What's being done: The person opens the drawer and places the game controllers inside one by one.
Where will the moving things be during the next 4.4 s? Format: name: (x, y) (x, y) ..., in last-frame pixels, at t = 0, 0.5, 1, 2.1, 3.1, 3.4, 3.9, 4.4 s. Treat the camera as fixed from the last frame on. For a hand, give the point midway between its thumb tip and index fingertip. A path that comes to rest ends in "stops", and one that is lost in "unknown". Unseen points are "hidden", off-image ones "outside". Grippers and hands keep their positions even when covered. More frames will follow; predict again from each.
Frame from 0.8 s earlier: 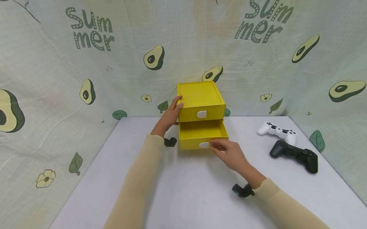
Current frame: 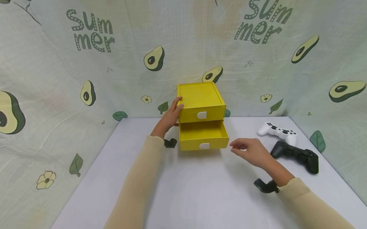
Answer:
black game controller: (295, 155) (295, 155) (295, 155) (285, 149) (285, 150) (285, 150) (284, 151) (281, 152)
right hand: (234, 150) (247, 148) (260, 145) (286, 147) (292, 149) (291, 149) (290, 150) (285, 152)

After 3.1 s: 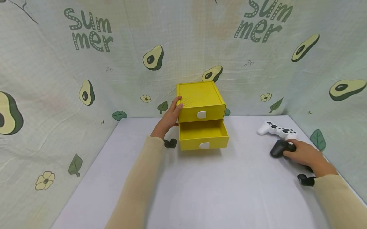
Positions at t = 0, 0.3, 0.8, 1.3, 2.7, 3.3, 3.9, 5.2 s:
black game controller: (286, 149) (285, 149) (285, 151) (282, 152) (260, 131) (252, 123) (240, 116) (206, 121)
right hand: (292, 149) (292, 149) (290, 150) (285, 151) (261, 130) (251, 120) (238, 114) (206, 118)

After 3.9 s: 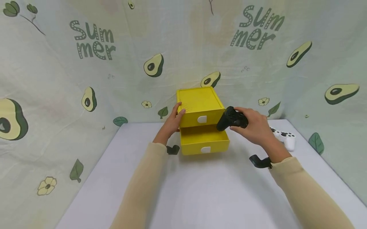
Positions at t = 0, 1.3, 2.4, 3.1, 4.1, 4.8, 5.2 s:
black game controller: (235, 118) (203, 122) (196, 131) (195, 133) (193, 135) stops
right hand: (235, 118) (204, 122) (195, 132) (195, 134) stops

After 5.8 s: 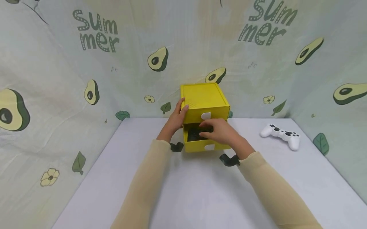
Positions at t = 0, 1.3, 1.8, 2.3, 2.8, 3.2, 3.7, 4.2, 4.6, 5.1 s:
yellow drawer with white handle: (205, 144) (205, 144) (205, 144) (205, 144) (206, 143) (206, 143) (206, 142) (206, 140) (205, 138) (204, 134)
right hand: (201, 132) (212, 139) (213, 143) (214, 145) (212, 147) (213, 148) (213, 146) (212, 143) (212, 139) (211, 135)

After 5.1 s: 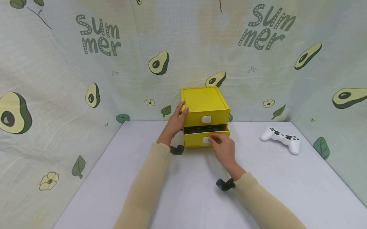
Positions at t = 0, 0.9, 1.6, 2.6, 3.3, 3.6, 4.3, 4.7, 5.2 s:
right hand: (211, 138) (209, 132) (209, 130) (211, 132) (211, 139) (210, 141) stops

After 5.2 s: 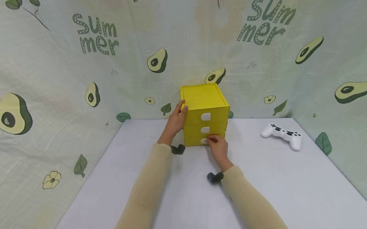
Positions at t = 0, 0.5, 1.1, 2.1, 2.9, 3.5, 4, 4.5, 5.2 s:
yellow drawer with white handle: (201, 141) (200, 141) (203, 143) (205, 147) (206, 152) stops
right hand: (208, 140) (208, 140) (210, 144) (211, 151) (213, 158) (214, 161) (215, 161) (222, 154) (240, 140)

